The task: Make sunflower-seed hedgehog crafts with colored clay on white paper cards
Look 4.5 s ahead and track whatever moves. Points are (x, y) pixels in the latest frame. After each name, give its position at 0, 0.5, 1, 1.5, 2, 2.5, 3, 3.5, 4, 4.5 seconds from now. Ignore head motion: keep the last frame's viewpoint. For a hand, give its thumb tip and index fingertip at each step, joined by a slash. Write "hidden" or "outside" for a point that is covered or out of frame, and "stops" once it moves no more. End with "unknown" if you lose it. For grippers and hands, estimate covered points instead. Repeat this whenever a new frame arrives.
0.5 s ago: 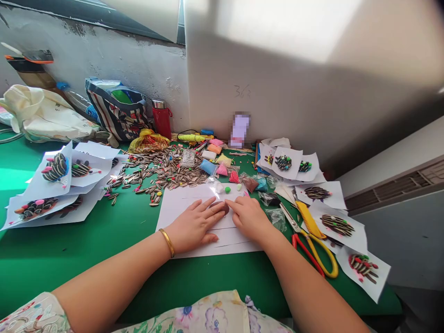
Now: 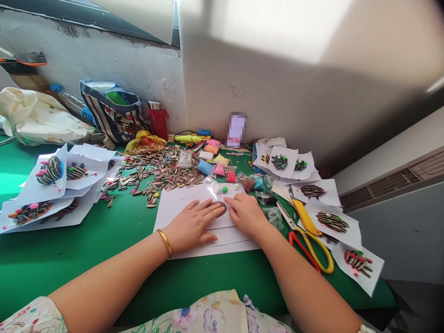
small plastic bag of black clay: (266, 197) (262, 197) (258, 195) (223, 208) (248, 191) (243, 193) (247, 192) (249, 191) (248, 192) (237, 192)
left hand: (217, 238)/(226, 210) (212, 218)/(220, 202) (209, 215)/(219, 204) (214, 212)/(215, 202) (211, 210)/(210, 214) (209, 208)/(210, 210) (204, 208)/(210, 202) (203, 210)/(210, 204) stops
right hand: (231, 208)/(224, 200) (273, 201)/(264, 189) (257, 198)/(255, 192) (226, 213)/(222, 203) (248, 191)/(249, 181) (243, 189)/(242, 188) (249, 186)/(249, 184) (253, 186)/(252, 184) (247, 187)/(248, 182) (233, 188)/(232, 188)

